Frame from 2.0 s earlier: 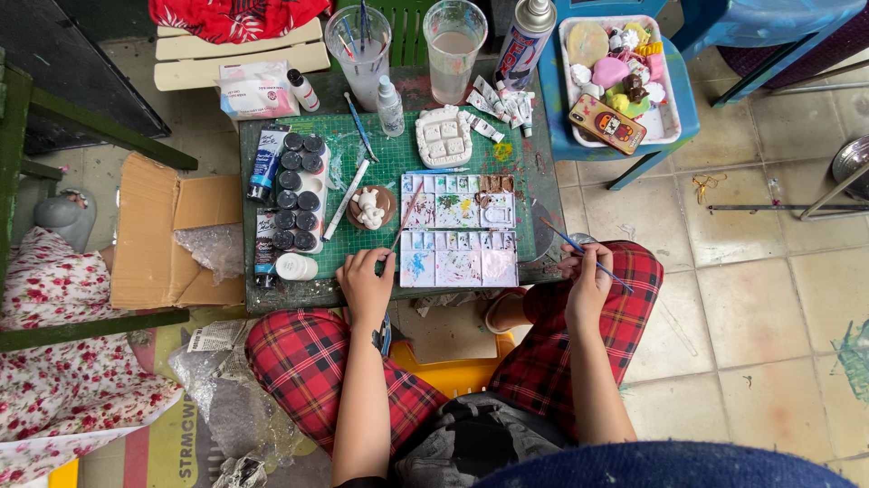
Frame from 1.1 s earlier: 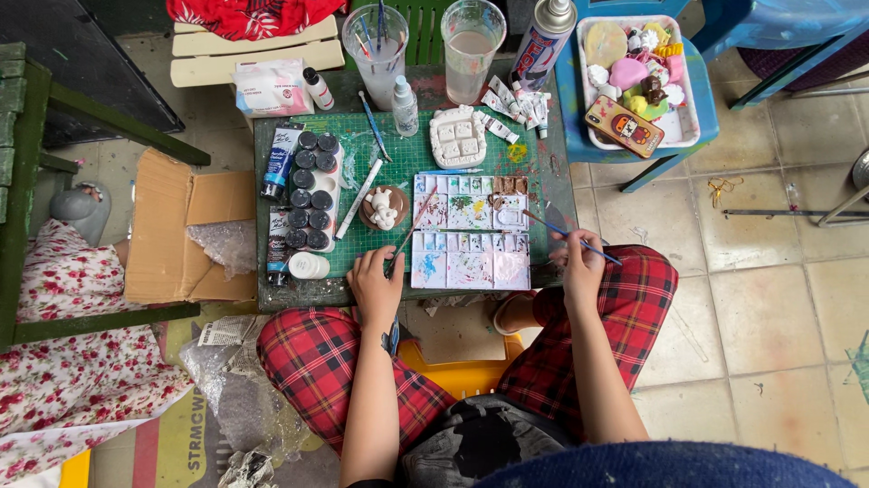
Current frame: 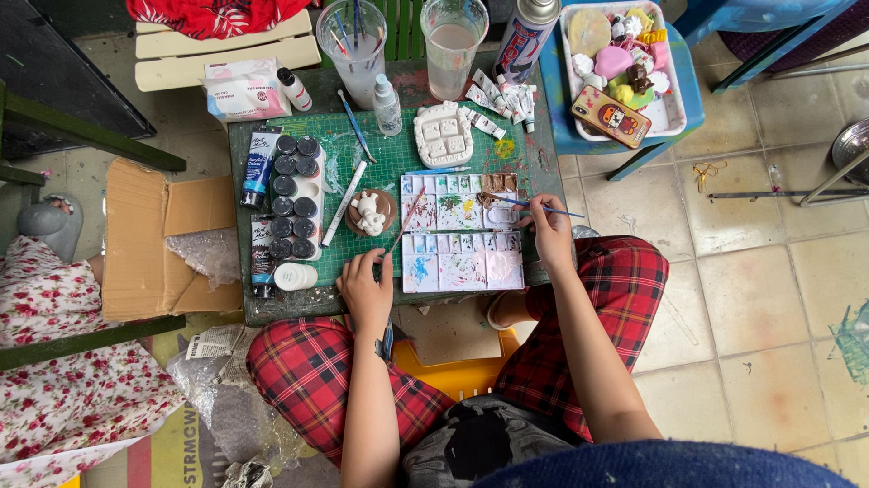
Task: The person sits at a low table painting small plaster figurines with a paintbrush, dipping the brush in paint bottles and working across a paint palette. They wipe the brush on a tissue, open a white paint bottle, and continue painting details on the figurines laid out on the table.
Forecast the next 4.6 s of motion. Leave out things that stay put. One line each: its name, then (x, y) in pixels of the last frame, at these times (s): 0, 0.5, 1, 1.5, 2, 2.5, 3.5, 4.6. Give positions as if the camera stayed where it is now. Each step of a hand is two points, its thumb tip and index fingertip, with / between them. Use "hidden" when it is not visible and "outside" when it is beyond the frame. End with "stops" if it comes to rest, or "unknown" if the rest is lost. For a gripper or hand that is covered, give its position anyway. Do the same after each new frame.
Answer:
thin blue paintbrush: (536, 206) (539, 213) (546, 224) (544, 223) (517, 213) stops
blue-handled palette knife with white end: (356, 126) (356, 126) (356, 126) (356, 126) (356, 126) (356, 126) (374, 146) (547, 186)
left hand: (388, 257)/(382, 253) (387, 256)/(382, 252) (387, 256)/(381, 252) (387, 255)/(382, 251) (350, 261)/(342, 254) (332, 189)/(329, 184) (377, 186)/(375, 175) (268, 113)/(265, 96)
right hand: (532, 196)/(529, 197) (527, 206)/(527, 202) (558, 220)/(553, 223) (558, 220)/(553, 220) (537, 201)/(534, 206) (547, 206)/(544, 203) (532, 228)/(524, 222) (551, 187)/(541, 178)

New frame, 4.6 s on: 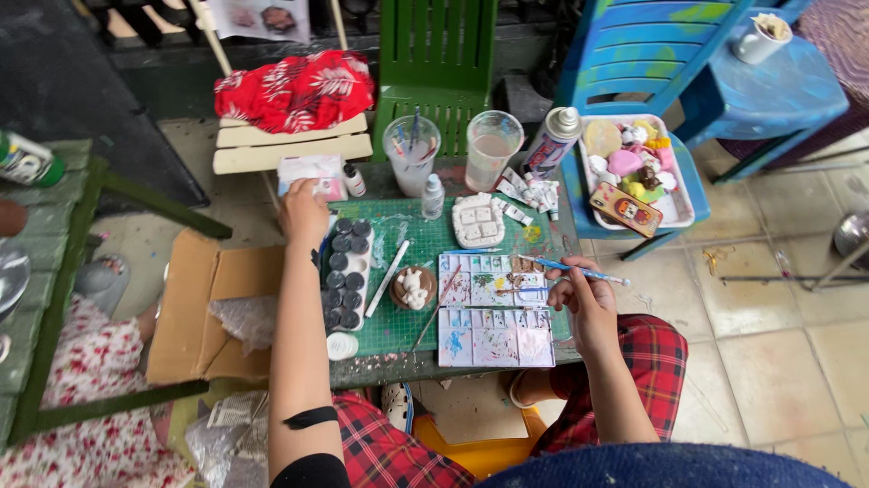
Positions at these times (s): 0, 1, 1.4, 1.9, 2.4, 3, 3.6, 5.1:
blue-handled palette knife with white end: (573, 270) (577, 276) (586, 285) (502, 334) (508, 329) (529, 334) (588, 323) (568, 348)
white paint bottle: (341, 346) (341, 346) (341, 346) (341, 346) (484, 376) (495, 365) (551, 355) (437, 359)
white bottle cap: (337, 347) (337, 347) (337, 347) (337, 348) (468, 380) (473, 362) (468, 344) (392, 324)
left hand: (319, 193)/(318, 179) (312, 193)/(308, 175) (337, 230)/(328, 216) (357, 336)/(345, 316) (478, 360)/(458, 338) (465, 327)/(476, 350) (447, 320)/(473, 337) (448, 353)/(423, 331)
right hand: (576, 270)/(566, 262) (584, 279)/(574, 270) (592, 289)/(584, 281) (483, 328)/(478, 326) (491, 322)/(492, 328) (505, 343)/(513, 344) (569, 325)/(569, 329) (605, 351)/(564, 343)

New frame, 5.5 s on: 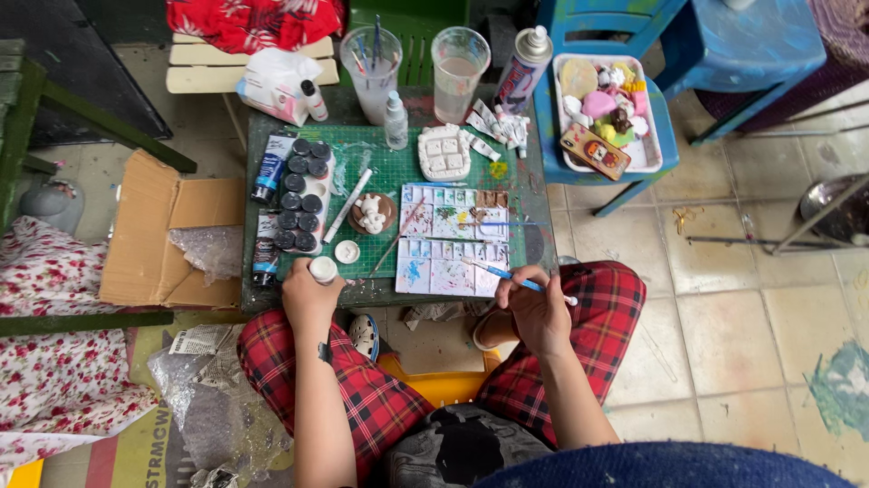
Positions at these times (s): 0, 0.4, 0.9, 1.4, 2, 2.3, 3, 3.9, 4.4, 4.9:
blue-handled palette knife with white end: (520, 281) (502, 270) (524, 238) (572, 222) (567, 222) (575, 230) (559, 232) (499, 200) (500, 247) (493, 295)
white tissue sheet: (282, 66) (282, 66) (282, 66) (288, 74) (287, 85) (281, 81) (251, 80) (344, 122) (450, 220) (438, 231)
pink and white tissue pack: (274, 95) (274, 95) (274, 95) (270, 112) (283, 111) (279, 102) (270, 115) stops
left hand: (338, 273)/(313, 264) (343, 263)/(315, 251) (304, 197)/(282, 193) (327, 94)/(286, 61) (301, 81)/(300, 102) (291, 82)/(282, 96) (276, 90)/(280, 101) (310, 151)/(323, 156) (371, 234)/(412, 207) (434, 245)/(443, 242)
right hand: (557, 275)/(518, 282) (527, 265)/(496, 268) (532, 239)/(515, 232) (581, 225)/(565, 217) (579, 225)/(561, 217) (586, 232)/(570, 222) (568, 231)/(551, 224) (508, 195)/(500, 193) (510, 246)/(509, 243) (489, 294)/(497, 291)

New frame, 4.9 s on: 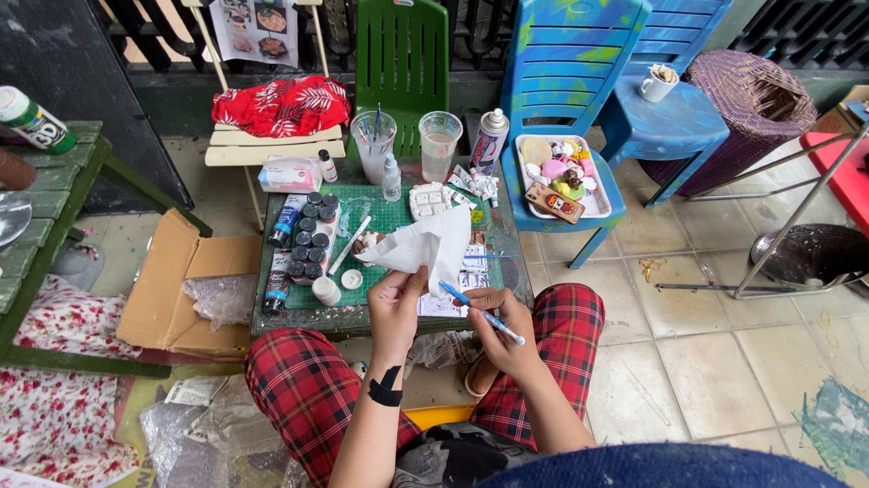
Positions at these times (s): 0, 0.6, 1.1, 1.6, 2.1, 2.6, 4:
blue-handled palette knife with white end: (475, 309) (448, 311) (466, 283) (510, 274) (506, 303) (537, 297) (472, 329)
white paint bottle: (326, 290) (326, 290) (326, 290) (326, 290) (326, 290) (326, 290) (389, 293)
white tissue sheet: (425, 248) (389, 275) (410, 262) (441, 272) (460, 300) (410, 307) (403, 287)
left hand: (423, 272)/(431, 271) (394, 300)/(401, 301) (400, 287)/(407, 275) (424, 294)/(424, 280) (447, 304)/(450, 291) (372, 307)/(387, 297) (382, 296)/(370, 262)
right hand: (472, 309)/(478, 305) (448, 312)/(450, 311) (467, 285)/(463, 281) (512, 270)/(503, 271) (507, 300)/(504, 295) (548, 291)/(544, 289) (488, 334)/(496, 329)

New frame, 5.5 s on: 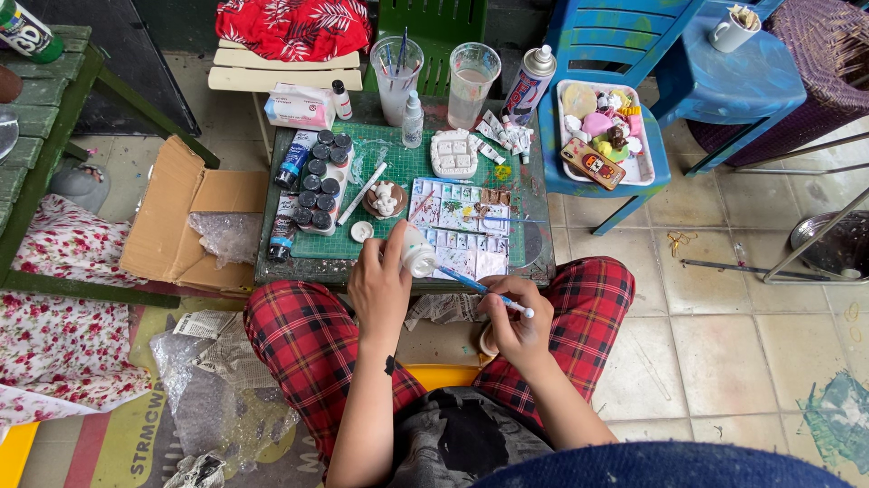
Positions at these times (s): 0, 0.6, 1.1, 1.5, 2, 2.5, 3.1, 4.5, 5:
thin blue paintbrush: (511, 220) (511, 220) (511, 220) (511, 220) (511, 220) (511, 220) (505, 227) (484, 218) (484, 218)
blue-handled palette knife with white end: (478, 286) (511, 265) (537, 236) (532, 241) (521, 247) (490, 268) (444, 252) (428, 252) (455, 251)
white paint bottle: (415, 253) (371, 248) (332, 258) (338, 257) (340, 241) stops
white tissue sheet: hidden (387, 286) (360, 292) (364, 300) (426, 315) (457, 353) (431, 340) (421, 342) (424, 349)
left hand: (403, 263)/(399, 223) (387, 256)/(361, 235) (352, 261)/(324, 267) (357, 263)/(321, 259) (404, 290)/(421, 273) (474, 288)/(478, 284) (435, 272)/(443, 270) (421, 274)/(430, 270) (438, 282)/(440, 277)
right hand: (492, 292)/(495, 289) (542, 263)/(538, 262) (548, 247)/(550, 248) (545, 257)/(546, 260) (520, 265)/(516, 252) (481, 282)/(484, 270) (524, 243)/(525, 235) (512, 241)/(521, 224) (451, 268)/(446, 253)

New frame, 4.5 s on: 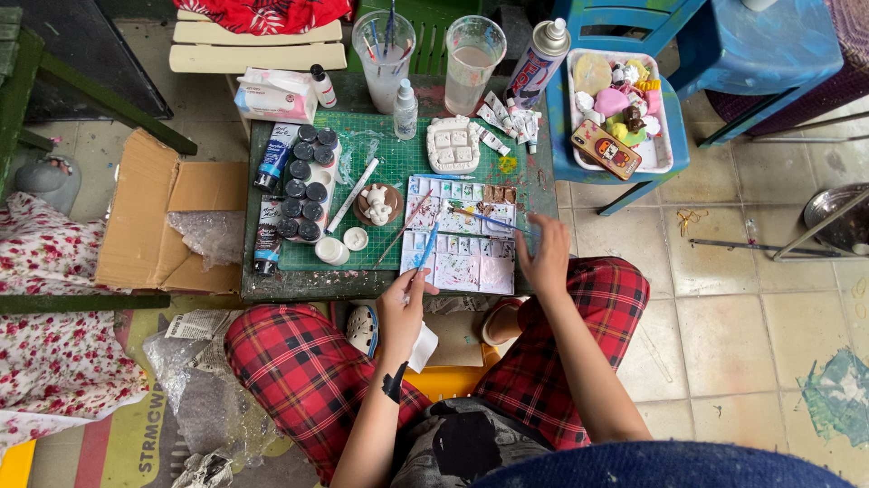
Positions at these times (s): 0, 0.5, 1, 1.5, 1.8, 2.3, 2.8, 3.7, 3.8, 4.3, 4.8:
blue-handled palette knife with white end: (426, 251) (455, 250) (497, 249) (448, 272) (445, 277) (437, 282) (466, 269) (502, 254) (510, 247) (530, 227) (474, 239)
white paint bottle: (331, 251) (331, 251) (337, 251) (374, 245) (387, 253) (398, 259) (406, 259) (362, 246) (339, 243) (317, 239) (315, 252)
white tissue sheet: (422, 347) (425, 353) (376, 306) hidden hidden hidden hidden (381, 310) (367, 307) (349, 295) (413, 336)
left hand: (420, 276)/(429, 270) (438, 284)/(440, 277) (359, 248)/(322, 243) (384, 250)/(366, 224) (396, 249)/(377, 227) (401, 253)/(385, 230) (410, 256)/(393, 231) (387, 249)/(361, 236) (363, 244)/(337, 235) (334, 239)/(306, 236) (419, 265)/(416, 253)
right hand: (516, 234)/(526, 217) (451, 268)/(446, 254) (508, 256)/(506, 248) (466, 277)/(468, 272) (461, 286)/(462, 282) (448, 290)/(448, 284) (487, 269)/(483, 267) (536, 255)/(529, 253) (541, 250)/(537, 251) (538, 252)/(539, 246) (480, 260)/(475, 255)

